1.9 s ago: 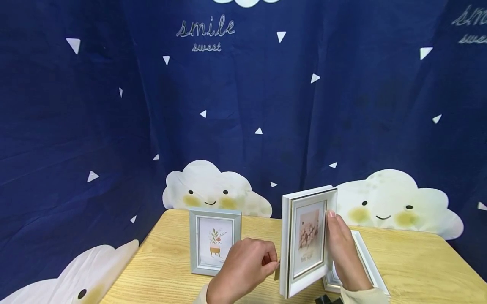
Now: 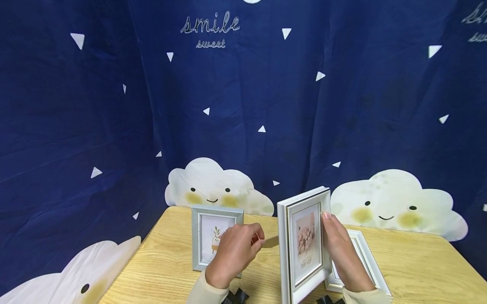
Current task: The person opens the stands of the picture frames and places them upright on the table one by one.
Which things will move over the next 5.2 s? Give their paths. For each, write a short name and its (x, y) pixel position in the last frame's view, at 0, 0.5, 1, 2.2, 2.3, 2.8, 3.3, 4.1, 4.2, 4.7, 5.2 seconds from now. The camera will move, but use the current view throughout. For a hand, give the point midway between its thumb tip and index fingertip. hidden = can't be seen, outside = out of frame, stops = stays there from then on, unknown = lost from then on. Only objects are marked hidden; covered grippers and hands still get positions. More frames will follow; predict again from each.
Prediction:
white picture frame with pink flower photo: (306, 242) (304, 243) (298, 245) (291, 258) (290, 259) (287, 259) (287, 259) (287, 259) (287, 259) (286, 258) (285, 255)
left hand: (266, 241) (270, 231) (277, 224) (276, 240) (275, 241) (270, 243) (268, 241) (270, 237) (270, 237) (270, 235) (270, 228)
right hand: (322, 212) (323, 212) (315, 213) (305, 232) (304, 233) (302, 233) (301, 236) (309, 223) (309, 222) (308, 222) (312, 218)

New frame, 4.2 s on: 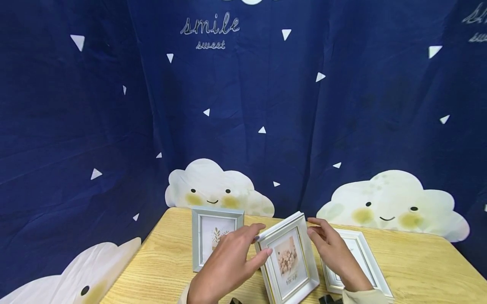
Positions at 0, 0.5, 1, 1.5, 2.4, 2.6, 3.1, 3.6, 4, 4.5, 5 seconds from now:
white picture frame with pink flower photo: (288, 260) (287, 260) (286, 257) (286, 253) (284, 249) stops
left hand: (271, 239) (271, 237) (270, 229) (271, 223) (283, 231) (283, 231) (282, 233) (283, 230) (306, 231) (350, 236) (360, 239)
right hand: (309, 223) (309, 223) (312, 219) (314, 220) (315, 220) (315, 220) (315, 220) (318, 221) (336, 224) (366, 225) (380, 232)

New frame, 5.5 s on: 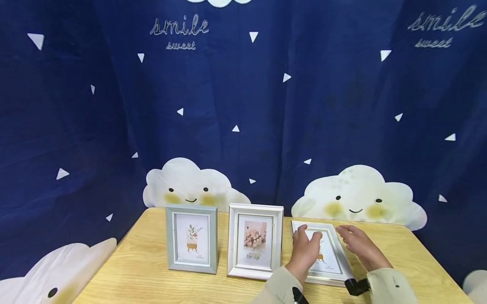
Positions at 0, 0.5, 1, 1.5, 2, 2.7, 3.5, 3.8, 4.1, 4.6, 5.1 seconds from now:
white picture frame with potted plant print: (320, 251) (319, 251) (319, 251) (319, 250) (322, 247) (327, 247) stops
left hand: (316, 229) (305, 228) (302, 228) (304, 226) (307, 223) (310, 223) (310, 228) (310, 231) (309, 232) (310, 234) (308, 236)
right hand: (339, 225) (336, 224) (335, 225) (338, 223) (346, 218) (355, 217) (361, 223) (361, 225) (363, 226) (362, 227) (362, 230)

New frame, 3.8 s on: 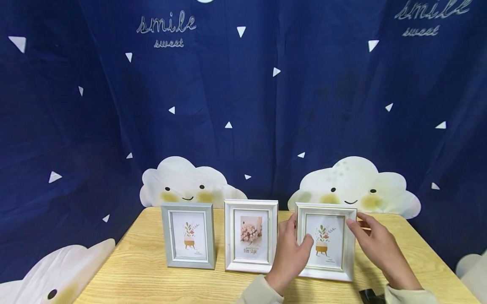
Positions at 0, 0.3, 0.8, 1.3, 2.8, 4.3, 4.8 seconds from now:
white picture frame with potted plant print: (324, 241) (325, 242) (324, 239) (324, 239) (322, 235) (340, 228) (345, 232)
left hand: (304, 223) (303, 224) (305, 226) (303, 229) (301, 235) (316, 229) (324, 235)
right hand: (354, 215) (356, 216) (354, 217) (356, 220) (346, 232) (364, 213) (363, 212)

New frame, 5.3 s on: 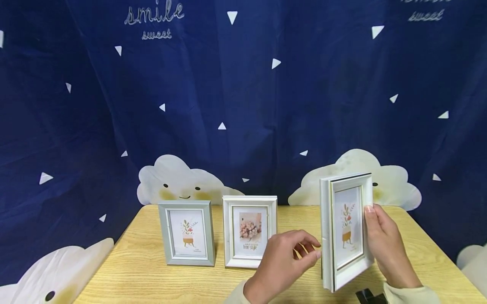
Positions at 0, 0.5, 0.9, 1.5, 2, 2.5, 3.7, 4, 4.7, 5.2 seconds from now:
white picture frame with potted plant print: (348, 228) (348, 229) (349, 230) (351, 232) (346, 235) (345, 239) (332, 249) stops
left hand: (322, 249) (324, 260) (320, 258) (309, 247) (298, 237) (297, 243) (295, 257) (294, 257) (292, 255) (290, 234)
right hand: (364, 207) (365, 208) (363, 207) (363, 208) (358, 206) (355, 207) (340, 221) (339, 222) (340, 223) (348, 215)

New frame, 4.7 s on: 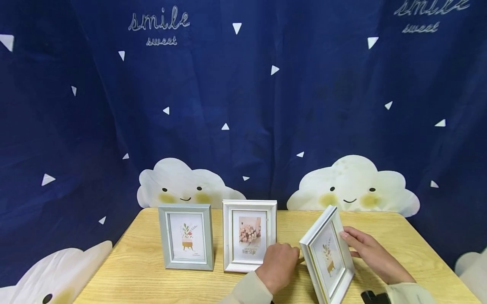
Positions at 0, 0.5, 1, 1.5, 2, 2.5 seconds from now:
white picture frame with potted plant print: (329, 257) (329, 255) (329, 255) (328, 254) (325, 250) (323, 246)
left hand: (291, 261) (289, 238) (308, 248) (308, 244) (304, 229) (300, 218)
right hand: (340, 229) (348, 221) (347, 220) (346, 221) (350, 220) (354, 217)

